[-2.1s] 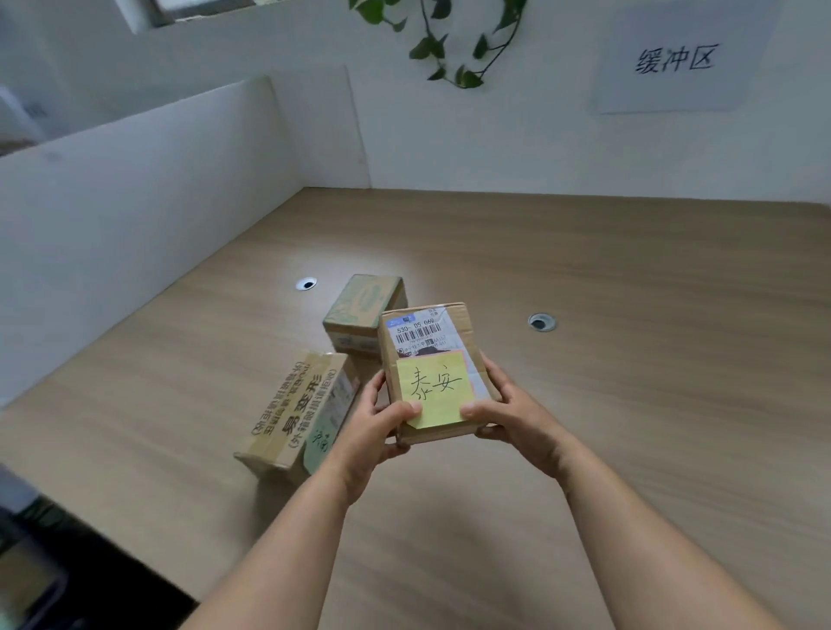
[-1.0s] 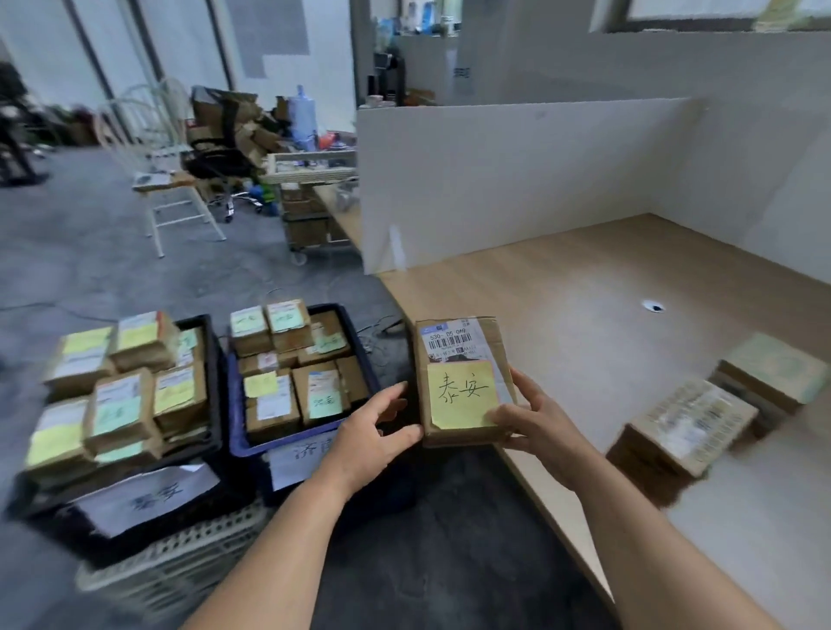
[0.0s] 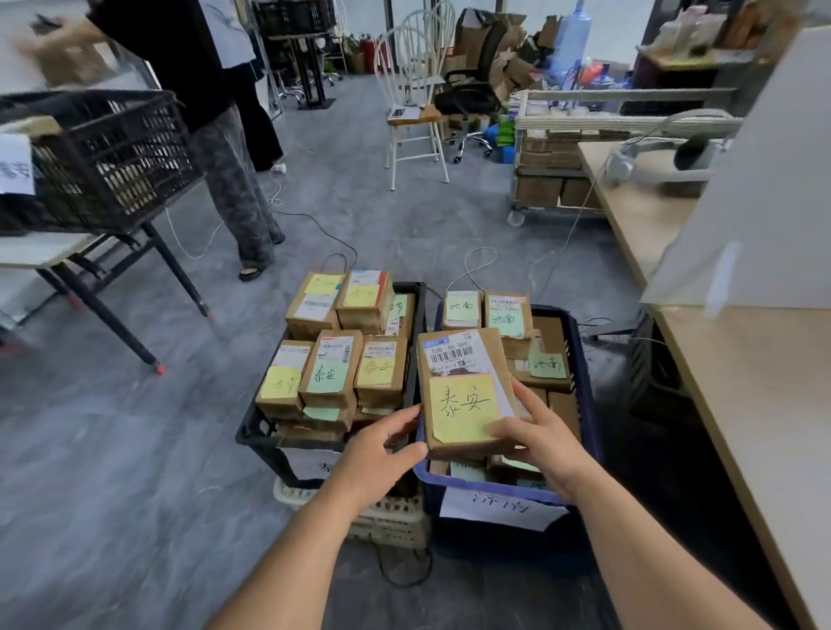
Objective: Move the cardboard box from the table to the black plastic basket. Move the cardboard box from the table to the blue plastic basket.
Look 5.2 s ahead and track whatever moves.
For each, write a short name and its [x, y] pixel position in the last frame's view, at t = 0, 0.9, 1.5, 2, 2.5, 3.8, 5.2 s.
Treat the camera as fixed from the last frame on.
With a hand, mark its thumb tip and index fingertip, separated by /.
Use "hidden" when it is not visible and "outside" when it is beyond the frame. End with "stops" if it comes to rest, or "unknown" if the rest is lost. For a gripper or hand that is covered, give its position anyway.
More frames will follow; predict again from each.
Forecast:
cardboard box with yellow 泰安 note: [467, 391] [314, 385] [338, 389] [345, 392] [352, 382] [362, 326] hidden
left hand: [423, 443]/[418, 397] [306, 390]/[313, 394] [323, 407]/[331, 409] [328, 405]/[337, 412] [339, 388]/[346, 390] [350, 363]/[354, 335] outside
right hand: [485, 428]/[496, 374] [362, 405]/[360, 389] [388, 403]/[383, 395] [392, 400]/[408, 380] [403, 405]/[411, 400] [387, 364]/[398, 367] outside

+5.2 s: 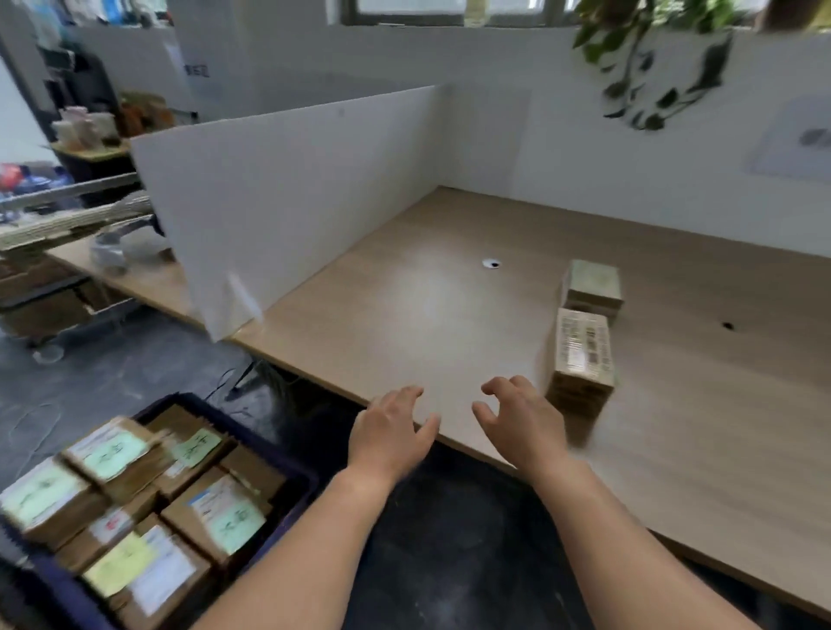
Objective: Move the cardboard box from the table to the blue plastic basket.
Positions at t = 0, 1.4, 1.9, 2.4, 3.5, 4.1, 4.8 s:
long cardboard box with green 济南 note: [582, 360] [588, 329] [611, 332] [567, 359] [225, 430] [188, 430] [166, 414]
left hand: [438, 408]/[420, 380] [596, 334]/[549, 340] [588, 360]/[589, 341] [543, 389]/[515, 359] [209, 481]/[187, 467] [167, 474]/[156, 457] [155, 448]/[137, 438]
right hand: [476, 394]/[482, 378] [599, 362]/[589, 353] [617, 367]/[614, 347] [576, 405]/[559, 367] [259, 455]/[254, 428] [219, 446]/[217, 434] [191, 417]/[183, 409]

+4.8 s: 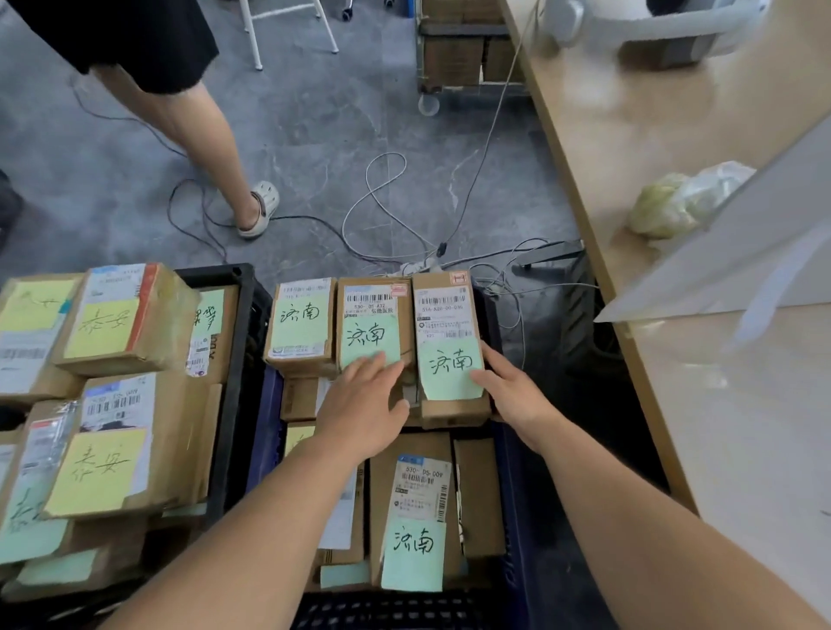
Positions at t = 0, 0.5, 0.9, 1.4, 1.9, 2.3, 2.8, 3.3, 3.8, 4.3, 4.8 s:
left hand: [407, 391]/[402, 348] [430, 431]/[425, 379] outside/[563, 531] unknown
right hand: [471, 372]/[471, 340] [506, 432]/[517, 398] outside unknown

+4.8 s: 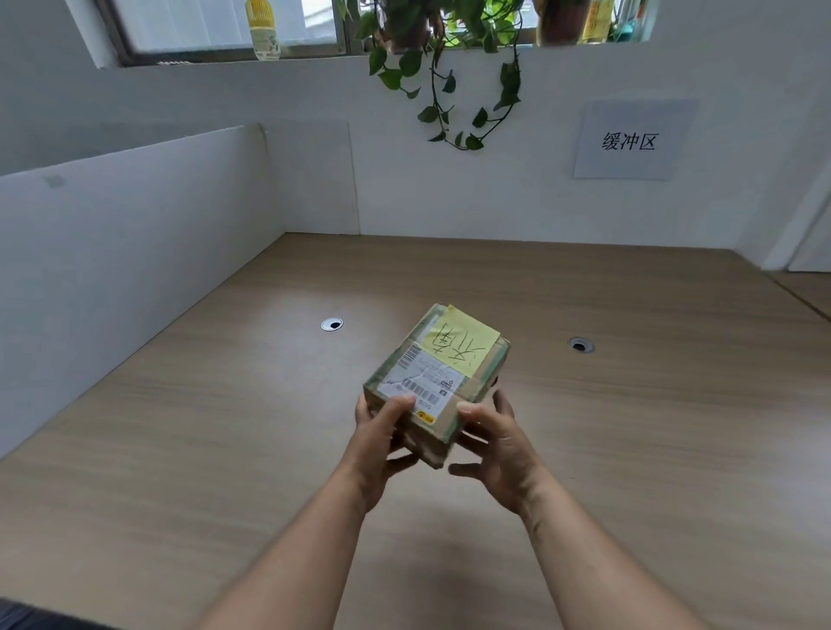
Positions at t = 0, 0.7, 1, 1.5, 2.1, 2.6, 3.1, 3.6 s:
green-printed cardboard box with yellow 济南 note: [436, 383] [411, 386] [361, 417] [305, 471] outside outside outside outside
left hand: [420, 396]/[398, 387] [404, 406]/[377, 396] [343, 451]/[340, 415] [279, 522]/[276, 480] outside outside outside outside
right hand: [455, 411]/[462, 387] [435, 407]/[436, 401] [396, 448]/[410, 412] [336, 514]/[337, 439] outside/[9, 613] outside outside outside

